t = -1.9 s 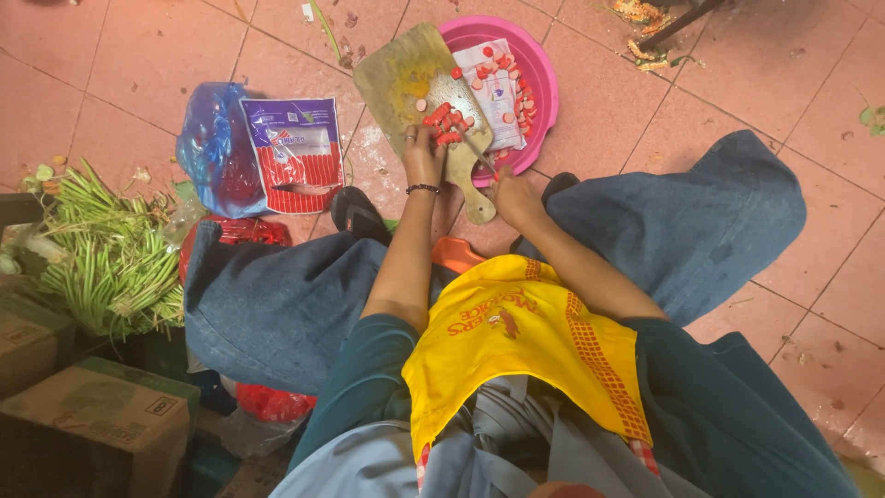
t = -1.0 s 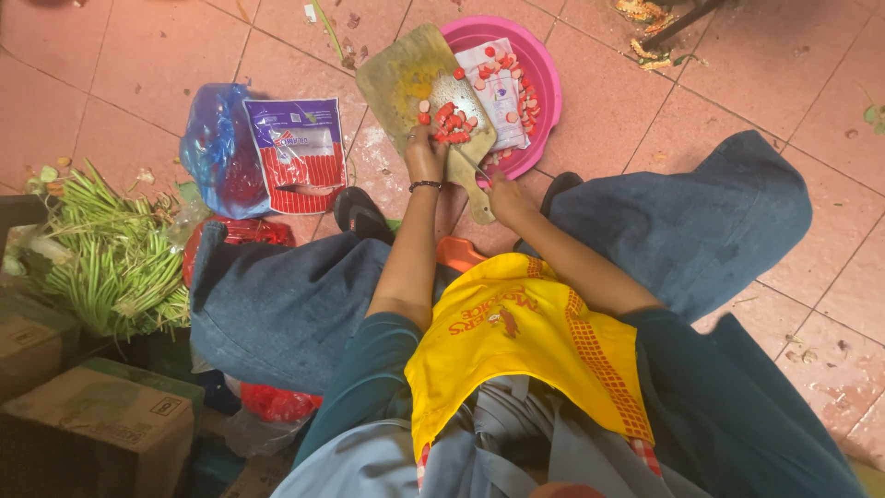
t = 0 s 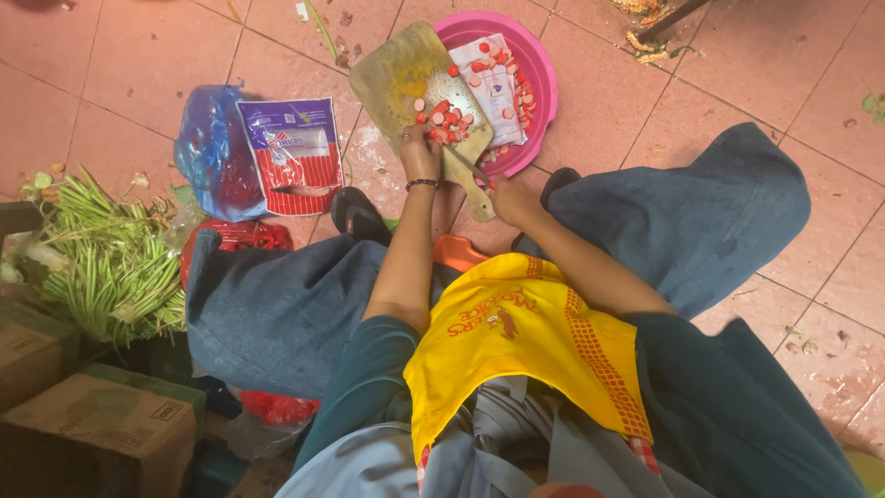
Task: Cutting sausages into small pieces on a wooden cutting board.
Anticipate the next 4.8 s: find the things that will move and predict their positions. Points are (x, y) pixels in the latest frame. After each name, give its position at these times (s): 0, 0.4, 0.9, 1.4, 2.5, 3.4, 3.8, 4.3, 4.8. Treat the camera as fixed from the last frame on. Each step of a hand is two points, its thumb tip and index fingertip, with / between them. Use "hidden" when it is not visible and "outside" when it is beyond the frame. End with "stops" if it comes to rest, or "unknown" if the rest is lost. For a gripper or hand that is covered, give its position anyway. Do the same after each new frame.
wooden cutting board: (419, 102) (419, 102) (419, 102) (419, 102) (396, 101) (335, 99) (344, 90) (401, 86) (394, 88)
red-handled knife: (473, 169) (472, 179) (481, 166) (471, 166) (446, 148) (477, 33) (542, 14) (477, 26) (545, 13)
red and purple sausage packet: (489, 89) (489, 89) (489, 89) (489, 89) (489, 89) (472, 105) (459, 116) (379, 85) (443, 72)
left hand: (435, 138)/(428, 128) (422, 123)/(414, 113) (442, 139)/(437, 136) (437, 137)/(432, 135) (386, 124)/(369, 122) (325, 121)/(309, 120) (333, 94)/(317, 92) (400, 84)/(386, 81) (395, 93)/(377, 90)
right hand: (486, 189)/(498, 180) (483, 193)/(493, 186) (489, 184)/(502, 177) (483, 186)/(494, 175) (463, 169)/(469, 156) (463, 79)/(482, 61) (513, 67)/(530, 50) (470, 69)/(486, 55) (535, 54)/(544, 35)

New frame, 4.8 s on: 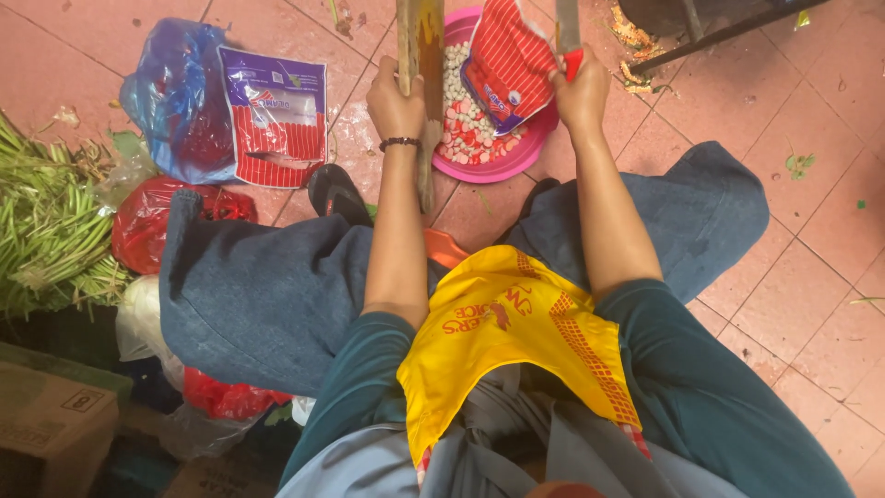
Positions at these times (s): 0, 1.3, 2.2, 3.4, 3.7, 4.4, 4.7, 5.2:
wooden cutting board: (423, 72) (434, 98) stops
red-handled knife: (570, 37) (507, 42) (503, 141) (515, 67) (522, 74) (500, 101) (539, 86) (511, 115)
red and purple sausage packet: (506, 66) (483, 103) (492, 99) (490, 124) (489, 113) (508, 127) (509, 129) (516, 109)
left hand: (417, 78)/(399, 71) (432, 86)/(405, 22) (444, 85)/(440, 77) (424, 83)/(421, 69) (428, 77)/(417, 68) (451, 119)/(422, 112) (436, 118)/(414, 89) (456, 120)/(446, 96)
right hand: (552, 72)/(565, 57) (514, 74)/(522, 67) (518, 171)/(513, 142) (488, 95)/(511, 67) (488, 101)/(502, 85) (480, 124)/(483, 102) (509, 103)/(514, 88) (483, 136)/(502, 105)

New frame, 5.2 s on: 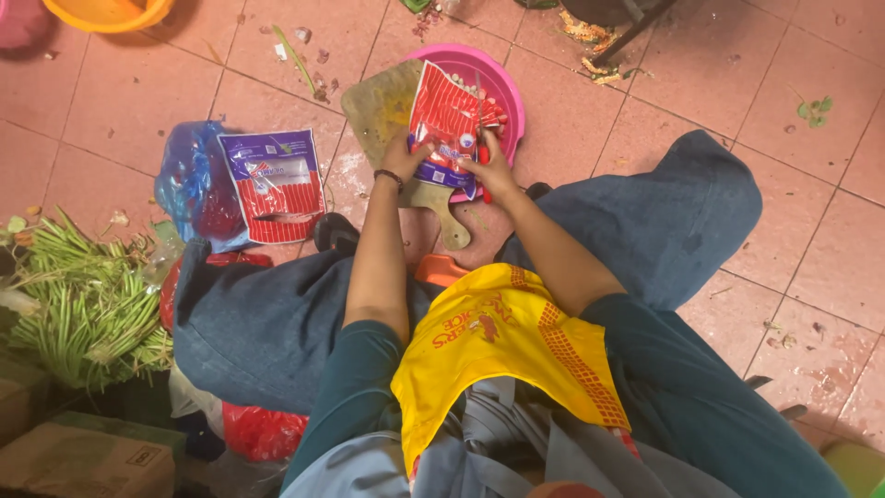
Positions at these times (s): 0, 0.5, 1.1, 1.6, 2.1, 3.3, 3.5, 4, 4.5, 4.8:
red-handled knife: (480, 131) (513, 128) (502, 137) (478, 147) (502, 151) (480, 123) (490, 123) (538, 101) (557, 143) (544, 148)
red and purple sausage packet: (449, 129) (471, 138) (462, 125) (439, 136) (472, 112) (413, 102) (419, 101) (266, 118) (262, 135) (262, 135)
left hand: (434, 149)/(421, 129) (454, 114)/(441, 117) (441, 111)/(436, 113) (409, 142)/(409, 128) (449, 90)/(438, 93) (364, 122)/(364, 102) (374, 131)/(356, 106) (271, 147)/(214, 135) (488, 128)/(492, 118) (490, 138)/(490, 128)
right hand: (457, 158)/(470, 124) (486, 132)/(479, 138) (475, 135)/(464, 136) (445, 160)/(446, 158) (493, 130)/(481, 137) (455, 144)/(460, 142) (456, 141)/(467, 144) (519, 117)/(519, 111) (546, 169)/(548, 159) (535, 176)/(536, 165)

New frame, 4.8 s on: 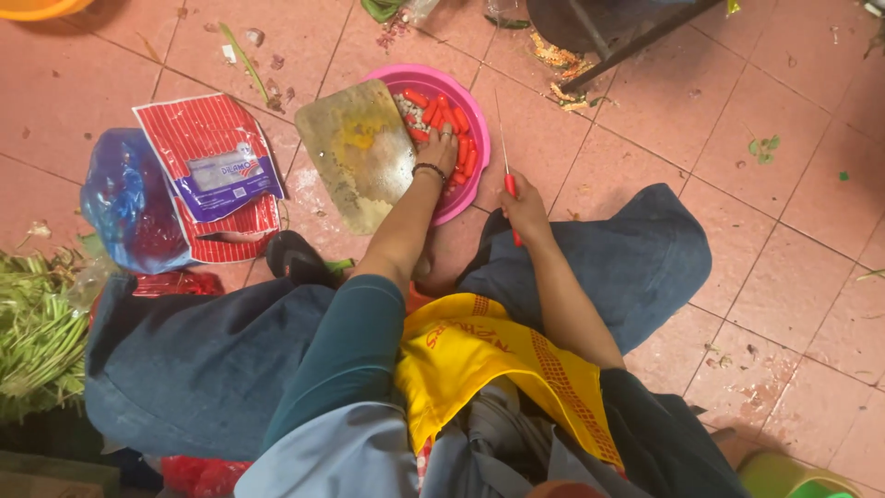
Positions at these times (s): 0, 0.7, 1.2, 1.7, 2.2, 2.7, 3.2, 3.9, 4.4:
red-handled knife: (506, 163) (419, 176) (417, 172) (418, 182) (411, 175) (416, 178) (427, 188) (423, 186) (410, 182)
handful of red sausages: (433, 137) (367, 158) (379, 152) stops
left hand: (452, 147)/(452, 137) (372, 170)/(353, 142) (382, 165)/(370, 144) (382, 162)/(375, 146) (380, 162)/(373, 144) (381, 161)/(373, 145) (383, 163)/(373, 148) stops
right hand: (497, 192)/(498, 179) (424, 195)/(437, 187) (422, 191)/(433, 185) (429, 198)/(438, 188) (422, 192)/(432, 186) (424, 193)/(435, 180) (438, 210)/(448, 204) (435, 211)/(445, 204) (420, 199)/(430, 190)

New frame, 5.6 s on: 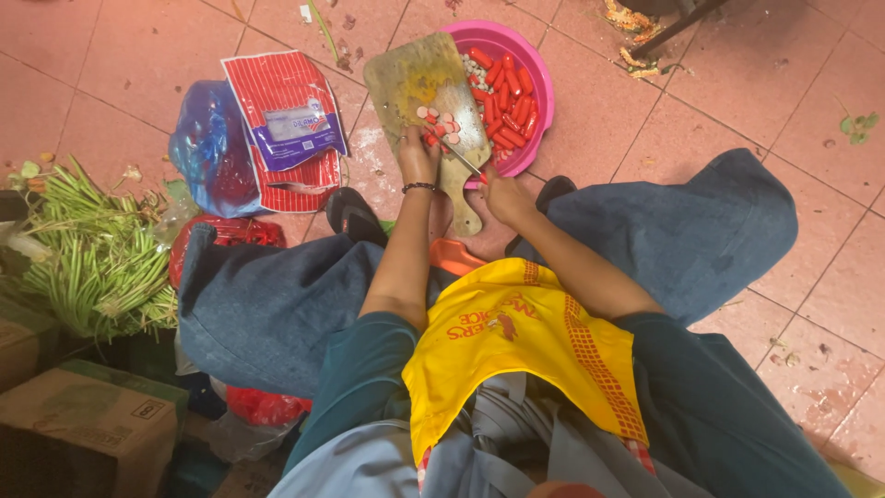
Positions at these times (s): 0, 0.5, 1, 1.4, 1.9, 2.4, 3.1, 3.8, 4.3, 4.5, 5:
red-handled knife: (470, 166) (478, 188) (474, 185) (468, 174) (456, 170) (459, 174) (510, 144) (554, 147) (522, 136) (490, 137) (490, 155)
handful of red sausages: (437, 129) (439, 132) (436, 131) (438, 130) (438, 128) (436, 131) (483, 98) hidden hidden hidden hidden
handful of red sausages: hidden hidden hidden hidden hidden hidden hidden (505, 115) (465, 119) (450, 125) (450, 124)
left hand: (433, 140)/(423, 131) (420, 136)/(423, 129) (423, 138)/(422, 129) (425, 137)/(421, 131) (423, 136)/(420, 130) (410, 135)/(409, 128) (407, 139)/(389, 115) (517, 138)/(526, 129) (479, 129)/(471, 116) (456, 134)/(442, 120) (447, 139)/(440, 112)
right hand: (479, 188)/(489, 177) (490, 207)/(500, 198) (486, 205)/(497, 200) (480, 196)/(491, 191) (465, 190)/(476, 185) (465, 192)/(481, 191) (516, 166)/(528, 165) (550, 170)/(554, 171) (526, 155)/(538, 151) (493, 159)/(501, 152) (497, 176)/(508, 173)

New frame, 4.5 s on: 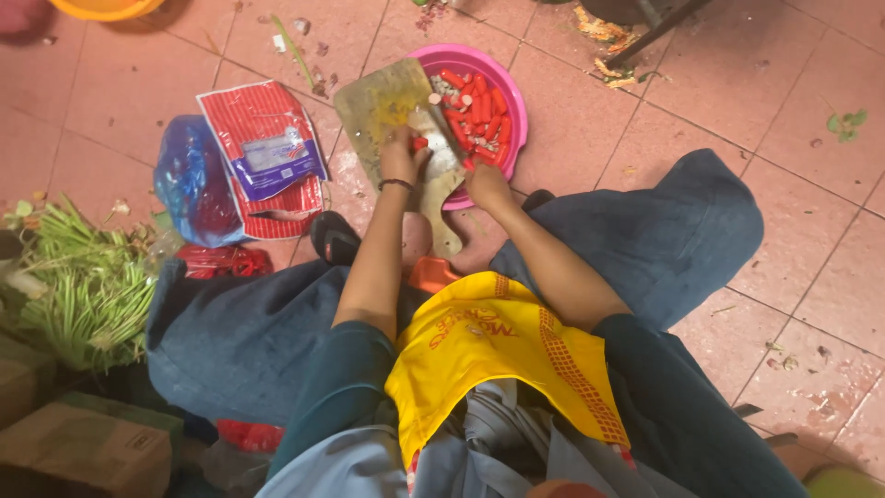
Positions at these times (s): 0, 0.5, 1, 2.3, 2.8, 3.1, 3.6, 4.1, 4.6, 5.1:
red-handled knife: (460, 152) (461, 170) (458, 170) (463, 184) (449, 174) (462, 187) (449, 177) (449, 180) stops
right hand: (464, 173)/(473, 166) (468, 189)/(480, 186) (466, 189)/(477, 185) (471, 201)/(479, 198) (457, 193)/(469, 189) (470, 206)/(480, 199) (455, 193)/(466, 188) (456, 193)/(466, 187) (462, 203)/(474, 198) (465, 202)/(472, 193)

